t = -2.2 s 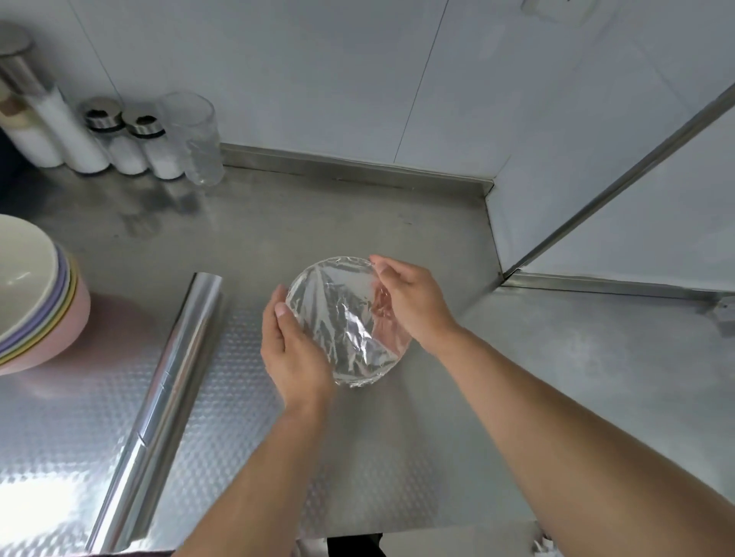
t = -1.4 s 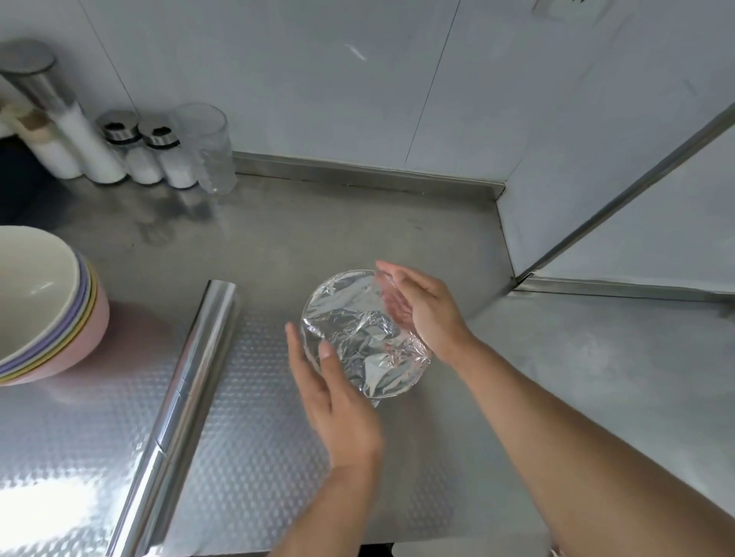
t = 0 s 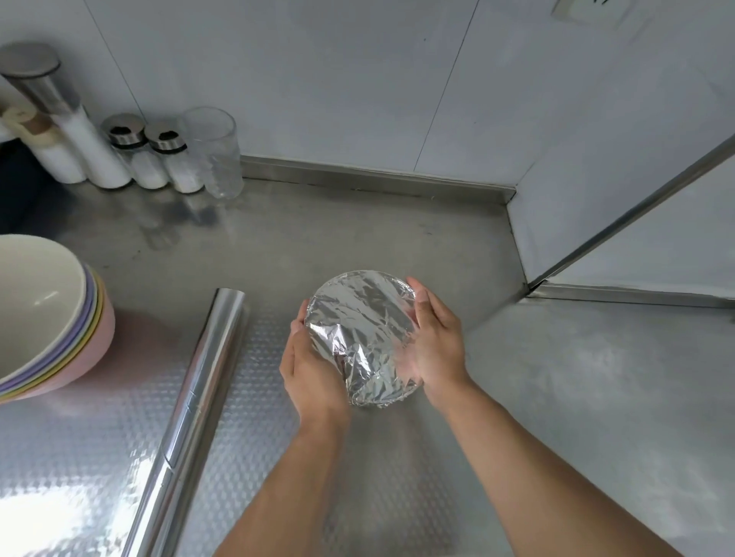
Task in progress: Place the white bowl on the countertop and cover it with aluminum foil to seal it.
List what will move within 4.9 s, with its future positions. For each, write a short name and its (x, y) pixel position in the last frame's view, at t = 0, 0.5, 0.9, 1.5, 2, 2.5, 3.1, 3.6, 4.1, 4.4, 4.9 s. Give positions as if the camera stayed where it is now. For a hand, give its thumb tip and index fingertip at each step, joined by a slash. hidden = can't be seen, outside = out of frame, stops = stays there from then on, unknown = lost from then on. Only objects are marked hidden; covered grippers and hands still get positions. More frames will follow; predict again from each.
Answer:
foil-covered bowl: (364, 336) (368, 330) (393, 351) (410, 324) (473, 273) (496, 219) stops
cream-white bowl: (32, 304) (32, 304) (32, 304) (32, 304) (32, 304) (32, 304) (32, 304) (32, 304) outside outside (271, 309)
aluminum foil roll: (187, 419) (187, 419) (187, 419) (187, 419) (187, 419) (187, 419) (187, 419) (187, 419) (187, 419) (187, 419) (206, 410)
left hand: (299, 330)/(310, 305) (305, 321)/(312, 298) (315, 337)/(332, 340) (350, 292)/(374, 289) (410, 265)/(402, 283) (397, 243)/(384, 252) (327, 284)/(302, 258) (176, 373)/(165, 352) outside outside (169, 342)/(172, 338)
right hand: (418, 293)/(406, 278) (442, 294)/(434, 281) (474, 382)/(479, 369) (475, 369)/(482, 375) (473, 301)/(455, 300) (513, 240)/(499, 247) (502, 244)/(494, 250) (252, 383)/(262, 362) (170, 407)/(180, 388) (177, 363)/(192, 350) (335, 364)/(324, 332)

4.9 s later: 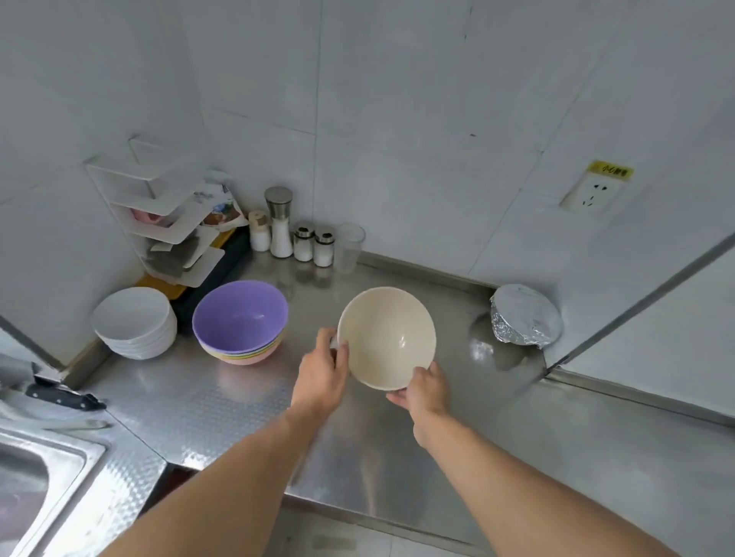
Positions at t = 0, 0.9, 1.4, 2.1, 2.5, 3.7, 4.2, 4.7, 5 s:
cream-white bowl: (387, 338) (431, 411) (431, 411) (431, 411) (431, 411) hidden hidden hidden hidden
aluminum foil roll: (354, 378) (358, 382) (403, 382) (439, 423) (415, 418) (380, 406) (367, 415) (362, 408) (355, 403)
left hand: (345, 340)/(343, 340) (364, 392)/(358, 393) (426, 400)/(430, 393) (440, 393)/(448, 410) (440, 376)/(450, 394) (409, 373)/(423, 391) (397, 380)/(401, 390) (385, 368)/(395, 386) (382, 366)/(388, 385)
right hand: (417, 375)/(410, 358) (480, 404)/(497, 408) (422, 350)/(418, 361) (448, 385)/(448, 386) (457, 372)/(457, 387) (499, 380)/(500, 397) (510, 397)/(512, 413) (514, 394)/(515, 409) (518, 391)/(517, 407)

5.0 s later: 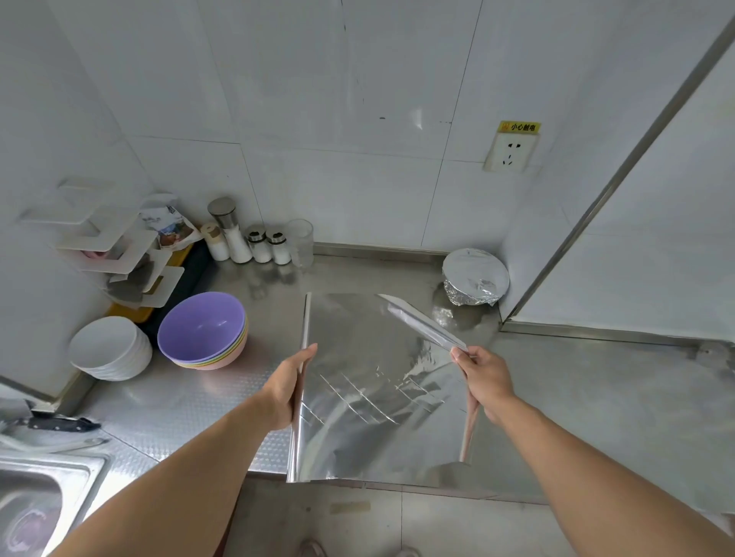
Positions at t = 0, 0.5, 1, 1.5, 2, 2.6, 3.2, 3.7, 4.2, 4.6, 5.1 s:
aluminum foil roll: (300, 387) (299, 382) (304, 389) (312, 390) (313, 395) (308, 421) (306, 420) (315, 408) (299, 422) (277, 418) (283, 397)
aluminum foil sheet: (387, 388) (388, 385) (394, 391) (395, 406) (390, 401) (376, 416) (379, 417) (385, 401) (366, 411) (367, 405) (390, 393)
left hand: (323, 350)/(334, 366) (321, 342)/(330, 357) (331, 339)/(319, 356) (342, 343)/(325, 357) (343, 361)/(321, 363) (319, 302)/(338, 336) (349, 309)/(344, 326) (341, 307)/(348, 325) (318, 293)/(335, 322) (297, 303)/(317, 319) (298, 289)/(312, 306)
right hand: (454, 350)/(455, 364) (462, 348)/(463, 361) (474, 355)/(476, 368) (452, 345)/(463, 332) (340, 316)/(350, 306) (338, 319)/(346, 317) (347, 321)/(351, 318) (345, 318)/(352, 323) (390, 341)/(404, 330) (444, 337)/(447, 334) (456, 307)/(451, 319)

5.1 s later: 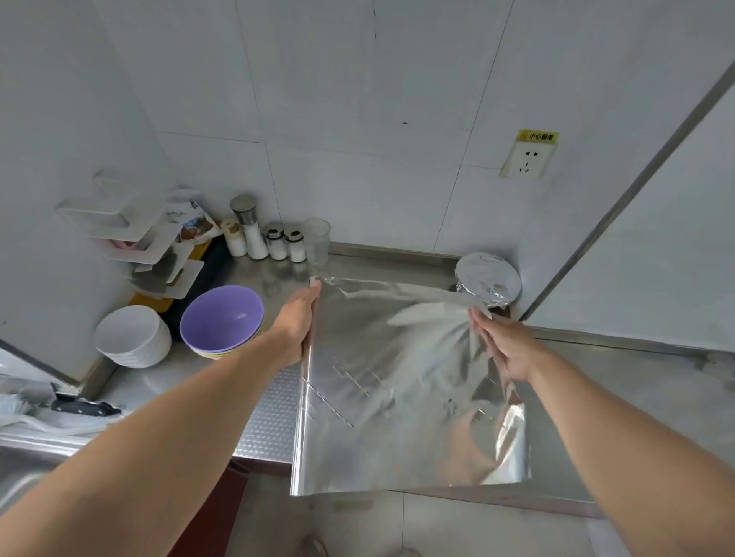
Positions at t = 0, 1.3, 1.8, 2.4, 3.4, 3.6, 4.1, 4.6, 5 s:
aluminum foil roll: (304, 387) (318, 378) (319, 362) (306, 361) (283, 364) (288, 375) (290, 378) (293, 384) (293, 384)
aluminum foil sheet: (408, 388) (409, 367) (424, 359) (436, 360) (461, 359) (462, 366) (445, 358) (431, 343) (400, 336)
left hand: (322, 284)/(334, 301) (301, 280)/(316, 308) (269, 293)/(292, 310) (256, 295)/(278, 310) (277, 279)/(290, 306) (313, 303)/(306, 317) (312, 334)/(297, 315) (359, 288)/(367, 300) (340, 275)/(334, 283)
right hand: (473, 307)/(467, 319) (473, 298)/(473, 310) (477, 295)/(475, 304) (496, 302)/(496, 316) (527, 287)/(531, 306) (517, 289)/(523, 309) (508, 287)/(517, 313) (492, 274)/(496, 299) (471, 284)/(491, 259)

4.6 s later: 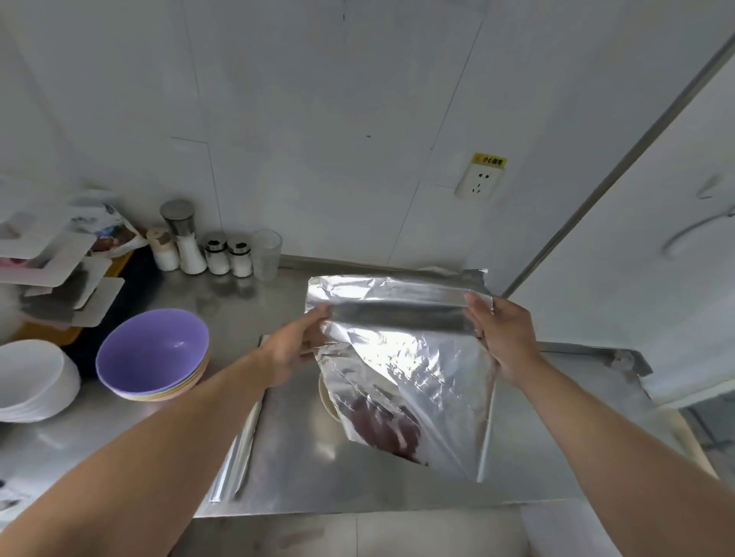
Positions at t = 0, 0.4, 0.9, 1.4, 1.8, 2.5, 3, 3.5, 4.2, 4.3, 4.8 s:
aluminum foil sheet: (408, 365) (377, 360) (373, 312) (387, 337) (390, 346) (391, 342) (373, 338) (381, 332) (376, 361) (376, 359) (376, 352)
left hand: (328, 308)/(335, 321) (308, 295)/(301, 305) (302, 278)/(269, 256) (311, 280)/(307, 285) (312, 291)/(305, 299) (312, 319)/(311, 312) (291, 283)/(294, 290) (284, 271)/(278, 294) (299, 291)/(292, 302) (299, 291)/(292, 303) (291, 294)/(285, 304)
right hand: (468, 293)/(469, 317) (449, 304)/(464, 278) (450, 296)/(444, 276) (456, 306)/(446, 300) (465, 313)/(456, 306) (460, 301)/(460, 299) (455, 307)/(456, 303) (456, 291)/(450, 297) (453, 299)/(458, 319) (455, 299)/(463, 321) (449, 307)/(446, 312)

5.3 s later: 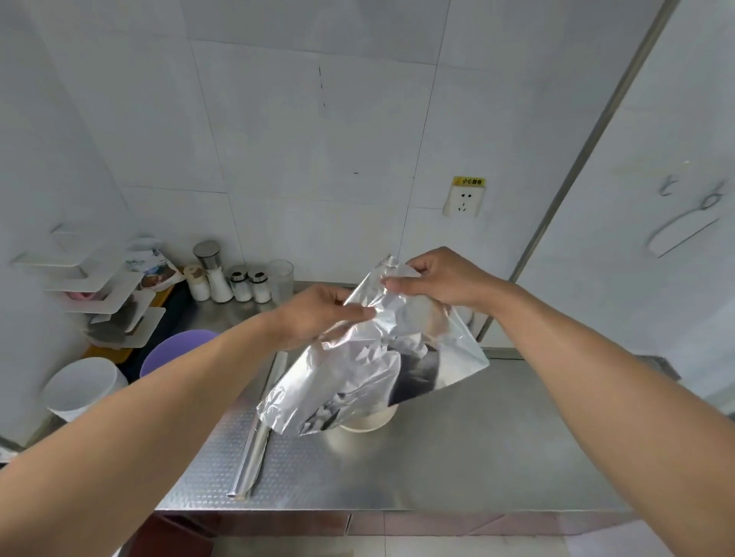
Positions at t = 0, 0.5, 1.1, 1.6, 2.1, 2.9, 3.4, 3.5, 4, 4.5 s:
aluminum foil sheet: (373, 356) (376, 362) (381, 367) (367, 378) (381, 406) (366, 412) (373, 434) (371, 442) (356, 433) (345, 428)
left hand: (375, 313)/(357, 329) (328, 306)/(336, 311) (317, 309)/(321, 317) (312, 308)/(299, 289) (313, 331)/(315, 330) (312, 334)/(309, 352) (327, 371)/(320, 386) (329, 378)/(321, 395) (325, 377)/(315, 377) (328, 372)/(322, 378)
right hand: (385, 283)/(413, 295) (417, 321)/(420, 326) (420, 311)/(433, 294) (415, 330)/(414, 322) (421, 340)/(415, 326) (416, 350)/(417, 353) (402, 364)/(404, 378) (402, 369)/(405, 387) (392, 382)/(394, 379) (353, 378)/(358, 388)

